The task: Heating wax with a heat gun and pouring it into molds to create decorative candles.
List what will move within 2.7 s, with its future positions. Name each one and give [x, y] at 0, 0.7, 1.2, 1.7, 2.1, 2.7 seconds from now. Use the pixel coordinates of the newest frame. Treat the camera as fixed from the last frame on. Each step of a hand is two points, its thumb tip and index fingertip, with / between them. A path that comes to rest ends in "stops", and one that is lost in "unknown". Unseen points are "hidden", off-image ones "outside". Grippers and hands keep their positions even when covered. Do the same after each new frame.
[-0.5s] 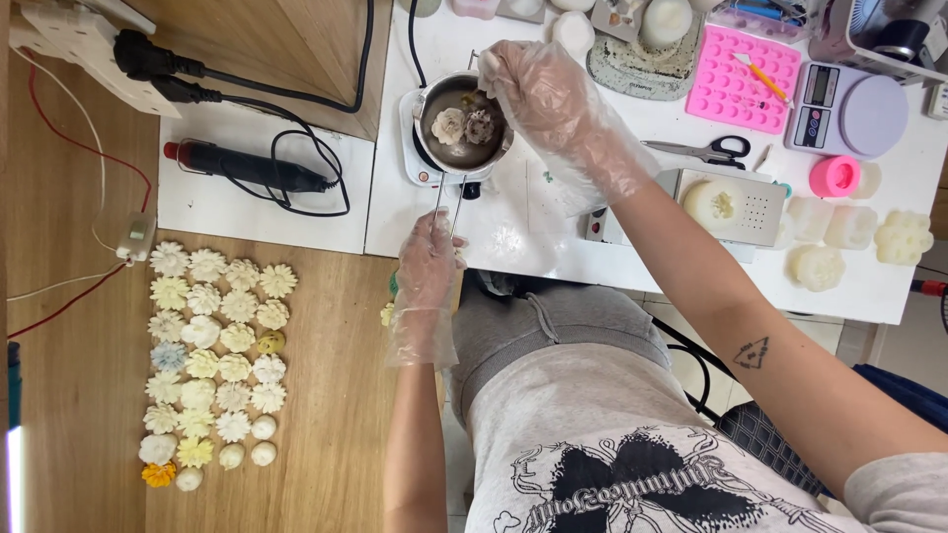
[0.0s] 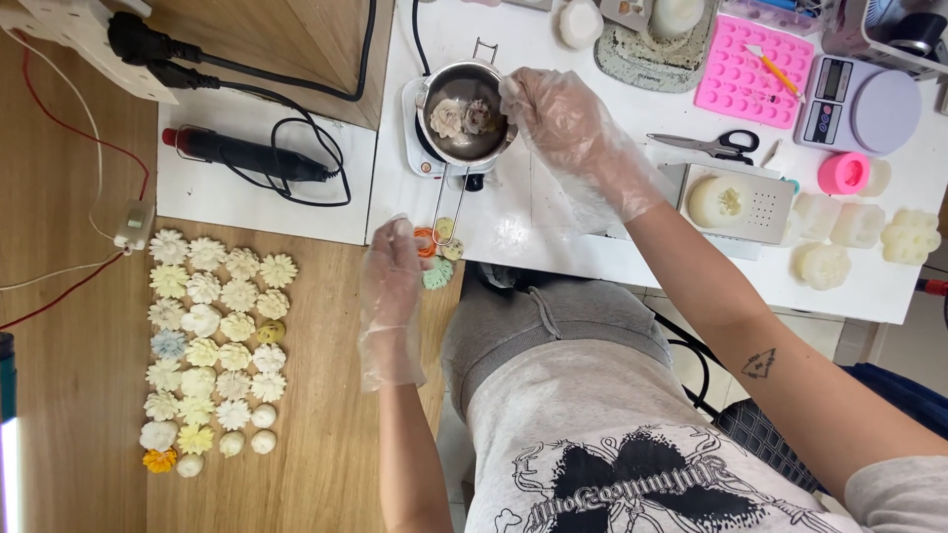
small metal stirring spoon: [495, 110] [496, 109] [481, 115] [483, 102] [475, 108] hidden
left hand: [405, 230]/[408, 222] [297, 272]/[314, 268] [350, 235]/[358, 233] [341, 254]/[350, 249] [350, 241]/[358, 241] [342, 253]/[352, 250]
right hand: [505, 94]/[513, 112] [523, 81]/[522, 96] [483, 103]/[493, 115] [499, 59]/[492, 77] [467, 80]/[489, 108] [469, 75]/[482, 81]

